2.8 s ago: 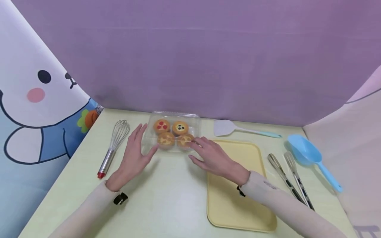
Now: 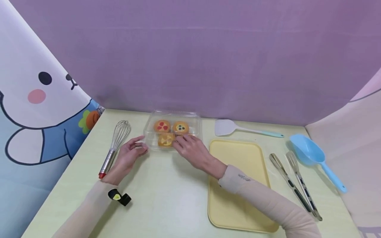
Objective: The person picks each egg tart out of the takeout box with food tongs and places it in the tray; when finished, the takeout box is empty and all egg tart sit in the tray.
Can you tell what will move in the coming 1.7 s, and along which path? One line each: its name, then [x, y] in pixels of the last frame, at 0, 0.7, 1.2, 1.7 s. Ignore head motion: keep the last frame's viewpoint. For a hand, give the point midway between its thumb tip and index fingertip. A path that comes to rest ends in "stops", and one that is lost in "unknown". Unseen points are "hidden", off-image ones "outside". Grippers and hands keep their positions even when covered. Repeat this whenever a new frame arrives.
egg tart with yellow wedge topping: [166, 140] [166, 140] [167, 141] [165, 149]
egg tart with red topping: [163, 126] [163, 126] [162, 128] [160, 134]
egg tart with yellow wedge topping: [187, 140] [187, 140] [187, 142] [186, 150]
left hand: [143, 143] [144, 127] [146, 129] [144, 137]
right hand: [176, 142] [197, 124] [202, 119] [202, 112]

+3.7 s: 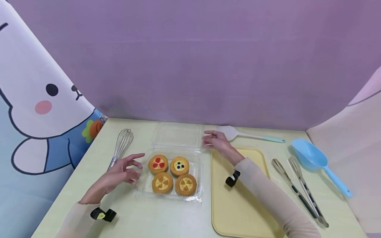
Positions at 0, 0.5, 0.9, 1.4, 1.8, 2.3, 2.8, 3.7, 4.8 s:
metal food tongs: [298, 187] [298, 187] [298, 187] [298, 187] [298, 187] [298, 187] [295, 187] [262, 165] [217, 160]
right hand: [203, 135] [213, 137] [244, 142] [284, 159] [299, 174] [290, 171] [291, 170] [254, 158] [202, 161]

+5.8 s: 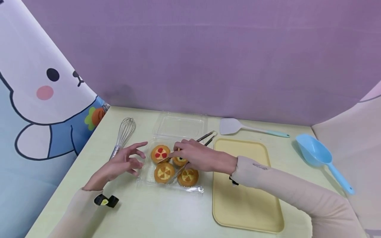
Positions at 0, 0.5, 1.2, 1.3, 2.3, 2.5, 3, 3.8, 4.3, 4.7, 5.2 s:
metal food tongs: [187, 154] [181, 153] [177, 151] [177, 151] [178, 150] [179, 149] [196, 140] [252, 138] [252, 141] stops
egg tart with yellow wedge topping: [164, 173] [164, 173] [164, 172] [164, 173] [163, 173] [162, 170] [176, 160] [227, 144] [225, 146] stops
right hand: [176, 164] [172, 163] [167, 163] [166, 163] [166, 162] [167, 160] [185, 152] [238, 142] stops

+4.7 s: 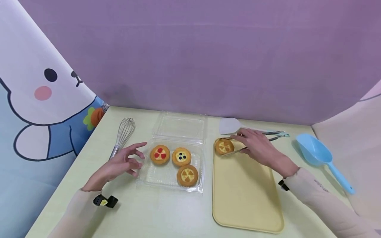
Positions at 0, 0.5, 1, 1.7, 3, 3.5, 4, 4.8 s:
metal food tongs: [252, 141] [253, 141] [253, 141] [243, 139] [184, 145] [184, 150] [182, 151] [183, 155]
egg tart with red topping: [160, 155] [160, 155] [160, 155] [160, 155] [160, 154] [160, 162] [160, 163] [161, 168]
right hand: [235, 145] [237, 145] [237, 144] [225, 144] [169, 151] [170, 157] [169, 158] [168, 160]

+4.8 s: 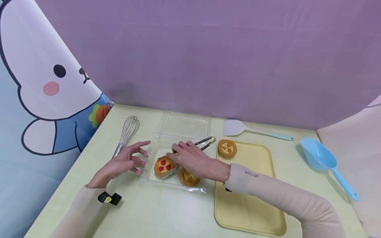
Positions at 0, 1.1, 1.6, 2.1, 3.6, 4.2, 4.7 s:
metal food tongs: [186, 155] [229, 144] [267, 146] [293, 152] [290, 160] [291, 160] [294, 161]
egg tart with red topping: [164, 167] [199, 148] [235, 145] [259, 147] [259, 152] stops
right hand: [172, 160] [210, 148] [246, 146] [272, 150] [271, 157] stops

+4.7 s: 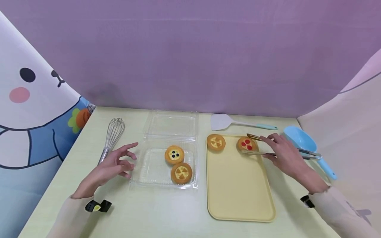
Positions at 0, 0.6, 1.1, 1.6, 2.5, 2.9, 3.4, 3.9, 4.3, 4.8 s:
metal food tongs: [280, 150] [263, 146] [224, 141] [203, 145] [191, 146] [188, 147] [183, 148] stops
egg tart with blueberry topping: [174, 155] [174, 155] [174, 155] [174, 155] [164, 157] stops
right hand: [261, 147] [243, 145] [206, 144] [187, 149] [176, 150] [173, 153] stops

